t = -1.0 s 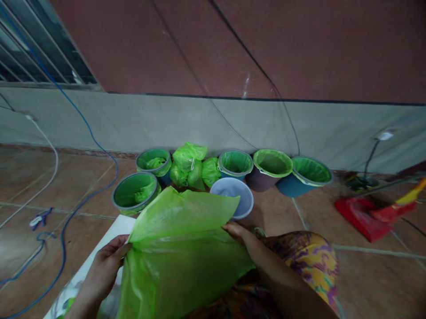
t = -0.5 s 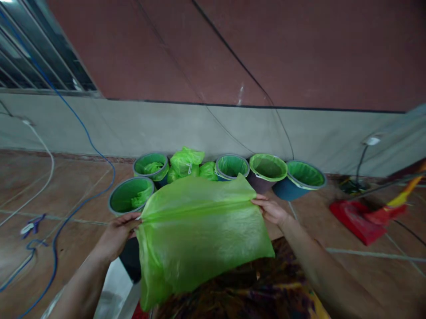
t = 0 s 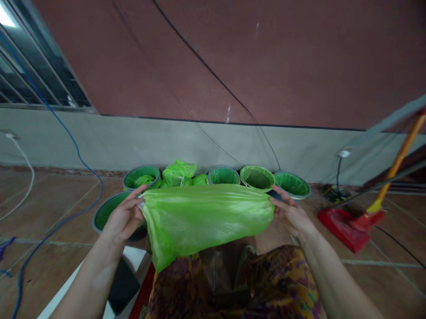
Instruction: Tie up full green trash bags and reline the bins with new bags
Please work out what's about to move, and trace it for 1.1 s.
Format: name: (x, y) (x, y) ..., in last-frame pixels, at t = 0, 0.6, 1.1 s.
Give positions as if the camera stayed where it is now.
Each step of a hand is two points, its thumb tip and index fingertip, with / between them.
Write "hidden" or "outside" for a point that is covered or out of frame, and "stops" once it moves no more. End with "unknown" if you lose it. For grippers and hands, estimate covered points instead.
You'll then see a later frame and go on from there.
green trash bag liner: (206, 217) (234, 180) (244, 195)
left hand: (147, 201)/(148, 186) (180, 200)/(185, 181) (180, 187)/(179, 184)
right hand: (269, 198)/(268, 187) (297, 203)/(296, 184) (317, 209)/(312, 207)

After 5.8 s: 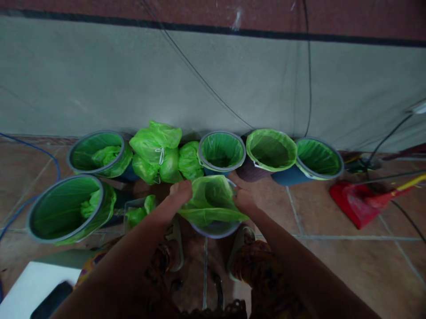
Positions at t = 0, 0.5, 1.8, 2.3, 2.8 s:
green trash bag liner: (212, 202) (215, 202) (228, 208) (225, 213) (224, 212)
left hand: (192, 192)/(189, 189) (193, 191)/(190, 188) (192, 176)/(193, 179) (209, 183)/(210, 184) (190, 183)/(194, 180)
right hand: (234, 197)/(234, 189) (241, 192)/(243, 181) unknown

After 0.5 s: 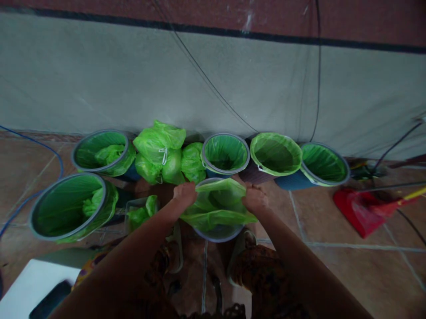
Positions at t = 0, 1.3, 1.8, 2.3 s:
green trash bag liner: (217, 206) (231, 212) (227, 217) (227, 216)
left hand: (195, 193)/(192, 190) (195, 178)/(196, 181) (212, 186)/(213, 187) (193, 185)/(196, 182)

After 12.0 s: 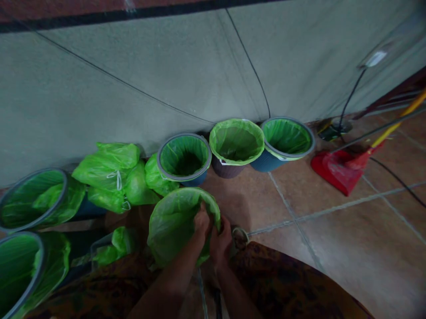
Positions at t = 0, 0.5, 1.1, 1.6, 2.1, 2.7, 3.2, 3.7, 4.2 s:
green trash bag liner: (182, 225) (182, 224) (184, 229) (186, 232) (187, 230) (191, 234) (189, 236) (182, 234) (183, 239)
light blue plastic bin: (184, 229) (184, 228) (184, 231) (186, 234) (187, 232) (190, 236) (189, 238) (182, 236) (182, 240)
right hand: (216, 227)/(219, 217) (216, 225)/(217, 217) (222, 206)/(219, 202) (213, 208)/(213, 203) (217, 217)/(217, 214) (203, 186)/(203, 192) (204, 198)/(203, 196) (213, 201)/(216, 197) (196, 201)/(195, 195)

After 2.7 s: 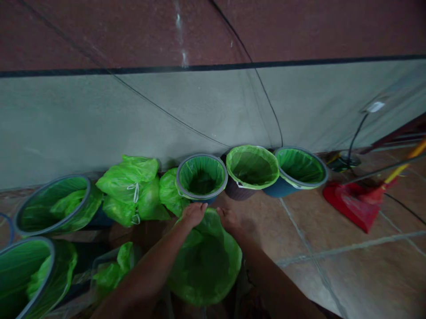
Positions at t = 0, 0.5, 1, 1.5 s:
green trash bag liner: (205, 259) (202, 261) (196, 257) (197, 263)
light blue plastic bin: (205, 261) (202, 262) (196, 259) (196, 265)
left hand: (206, 205)/(204, 211) (201, 216)/(202, 209) (192, 213)/(188, 203) (180, 226)/(186, 226)
right hand: (219, 207)/(218, 213) (219, 220)/(217, 217) (230, 224)/(231, 219) (211, 222)/(210, 215)

